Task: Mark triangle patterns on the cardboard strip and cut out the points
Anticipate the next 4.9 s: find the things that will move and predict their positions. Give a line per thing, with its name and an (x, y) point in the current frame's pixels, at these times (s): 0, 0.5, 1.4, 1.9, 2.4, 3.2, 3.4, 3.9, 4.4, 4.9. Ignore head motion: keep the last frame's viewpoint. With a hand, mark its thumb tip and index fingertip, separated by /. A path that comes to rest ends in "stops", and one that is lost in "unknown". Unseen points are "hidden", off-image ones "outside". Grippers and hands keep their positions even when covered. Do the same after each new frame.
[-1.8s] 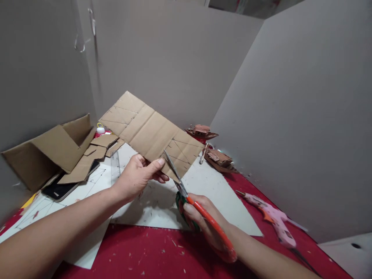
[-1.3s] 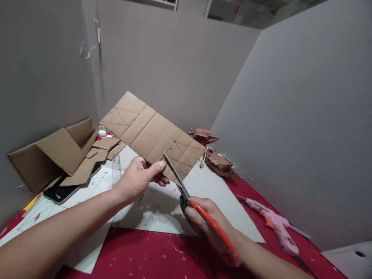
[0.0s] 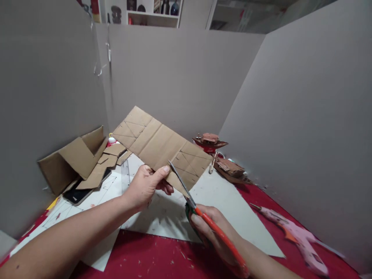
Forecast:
cardboard strip marked with triangles: (160, 147) (164, 151) (162, 142) (148, 120) (186, 159) (143, 111) (142, 108) (156, 121) (160, 130) (161, 133)
scissors with orange and green handles: (196, 209) (195, 210) (194, 211) (234, 194) (253, 184) (207, 198) (199, 205) stops
left hand: (176, 166)/(172, 186) (177, 169)/(174, 184) (174, 162)/(165, 178) (157, 146)/(148, 159) (186, 179)/(176, 184) (166, 153)/(163, 150) (166, 155)/(162, 156) (175, 163)/(171, 168) (176, 164)/(171, 163) (179, 167)/(175, 166)
right hand: (188, 213)/(200, 230) (189, 214)/(199, 232) (187, 221)/(198, 230) (227, 201)/(205, 195) (220, 186)/(216, 182) (204, 203)/(192, 201) (191, 216)/(189, 209) (189, 216)/(199, 219) (196, 215)/(196, 217) (197, 212)/(197, 218)

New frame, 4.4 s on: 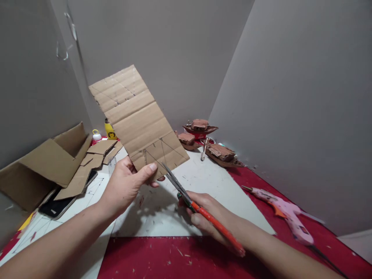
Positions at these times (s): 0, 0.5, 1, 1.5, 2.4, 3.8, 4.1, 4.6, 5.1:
cardboard strip marked with triangles: (138, 123) (141, 127) (141, 127) (144, 131) (143, 131) (143, 134) (143, 132) (139, 135) (143, 141)
left hand: (161, 162)/(157, 161) (165, 166)/(161, 164) (166, 168)/(162, 168) (166, 168)/(163, 166) (165, 168)/(161, 166) (163, 171)/(161, 181) (165, 171)/(161, 184) (147, 153)/(146, 160) (147, 153)/(146, 162)
right hand: (188, 218)/(189, 216) (189, 214)/(190, 216) (193, 214)/(194, 218) (191, 214)/(195, 220) (185, 210)/(198, 219) (188, 219)/(195, 221) (193, 220)/(200, 222) (192, 226)/(203, 226) (198, 224)/(200, 234)

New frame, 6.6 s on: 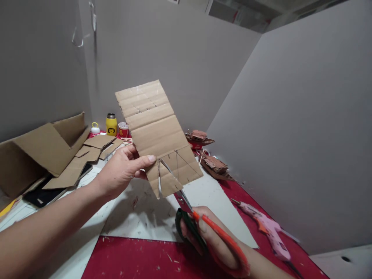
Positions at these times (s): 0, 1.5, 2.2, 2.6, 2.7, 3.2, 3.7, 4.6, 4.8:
cardboard strip marked with triangles: (157, 138) (157, 141) (160, 138) (159, 140) (160, 140) (163, 139) (161, 138) (171, 152) (173, 153)
scissors with orange and green handles: (194, 216) (192, 217) (194, 222) (191, 225) (188, 227) (193, 235) (189, 230) (192, 244) (189, 241)
left hand: (158, 158)/(155, 156) (157, 165)/(152, 164) (160, 169)/(161, 160) (158, 168)/(160, 163) (159, 168)/(160, 161) (157, 174)/(160, 167) (155, 175)/(157, 161) (141, 197)/(149, 169) (133, 200)/(146, 164)
right hand: (198, 219)/(186, 237) (194, 224)/(196, 251) (197, 234)/(192, 254) (196, 235)/(188, 260) (194, 237)/(186, 258) (192, 246)/(203, 271) (194, 242)/(191, 263) (197, 253)/outside (192, 248)/outside

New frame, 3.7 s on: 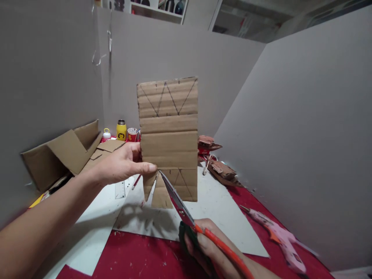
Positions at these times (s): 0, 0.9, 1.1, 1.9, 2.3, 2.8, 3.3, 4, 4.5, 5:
cardboard strip marked with triangles: (169, 143) (177, 154) (179, 155) (141, 116) (144, 126) (151, 130) (148, 128) (159, 142) stops
scissors with orange and green handles: (194, 226) (197, 238) (194, 236) (197, 222) (191, 215) (192, 207) (192, 208) (196, 214) (196, 218) (194, 214)
left hand: (164, 172)/(166, 161) (152, 191)/(158, 168) (145, 194)/(156, 164) (151, 143)/(141, 140) (162, 152)/(153, 153) (169, 157)/(159, 159) (163, 155)/(151, 158) (171, 164)/(159, 165) (173, 166)/(161, 171) (173, 166)/(162, 169)
right hand: (198, 235)/(196, 257) (200, 244)/(204, 274) (197, 240)/(203, 276) (198, 238)/(199, 243) (180, 233)/(196, 232) (180, 220)/(198, 224) (184, 216)/(199, 227) (193, 224)/(198, 232) (189, 232)/(198, 233) (185, 227)/(197, 231)

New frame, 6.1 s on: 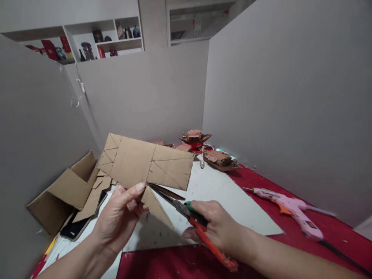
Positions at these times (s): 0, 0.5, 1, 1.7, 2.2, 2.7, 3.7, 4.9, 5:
cardboard strip marked with triangles: (139, 163) (147, 167) (155, 173) (158, 170) (166, 175) (148, 161) (142, 159) (144, 165) (146, 163)
scissors with orange and green handles: (189, 214) (190, 215) (192, 216) (202, 208) (207, 195) (195, 189) (184, 209) (192, 216) (193, 217)
left hand: (148, 187)/(135, 196) (151, 192)/(137, 199) (152, 203)/(132, 209) (165, 191)/(159, 189) (171, 191)/(159, 203) (154, 180)/(149, 183) (143, 177)/(139, 180) (142, 185)/(154, 189) (142, 185)/(161, 197)
right hand: (180, 233)/(200, 227) (182, 231)/(200, 229) (183, 222)/(198, 215) (188, 190)/(186, 207) (192, 191)/(193, 194) (185, 186)/(188, 201) (185, 230)/(192, 223) unknown

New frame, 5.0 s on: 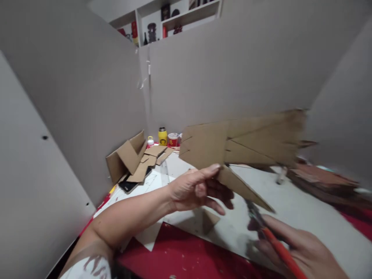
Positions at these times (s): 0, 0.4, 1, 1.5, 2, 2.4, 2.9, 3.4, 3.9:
cardboard strip marked with triangles: (224, 146) (222, 141) (220, 160) (198, 186) (185, 204) (182, 205) (182, 212) (186, 212) (187, 213)
scissors with orange and green handles: (263, 227) (258, 206) (250, 212) (266, 210) (298, 203) (306, 205) (316, 218) (319, 213) (315, 208)
left hand: (219, 166)/(231, 187) (231, 187)/(214, 188) (204, 165)/(208, 171) (209, 163)/(211, 157) (211, 184)/(209, 186) (208, 189)/(208, 190) (214, 195)/(212, 195) (216, 191)/(218, 187) (215, 188)/(221, 183)
right hand: (247, 231)/(250, 235) (244, 212)/(262, 228) (243, 225)/(266, 234) (251, 217)/(277, 226) (298, 218)/(337, 219) (309, 215)/(355, 222) (312, 230)/(367, 240) (309, 224)/(369, 229) (311, 219)/(359, 221)

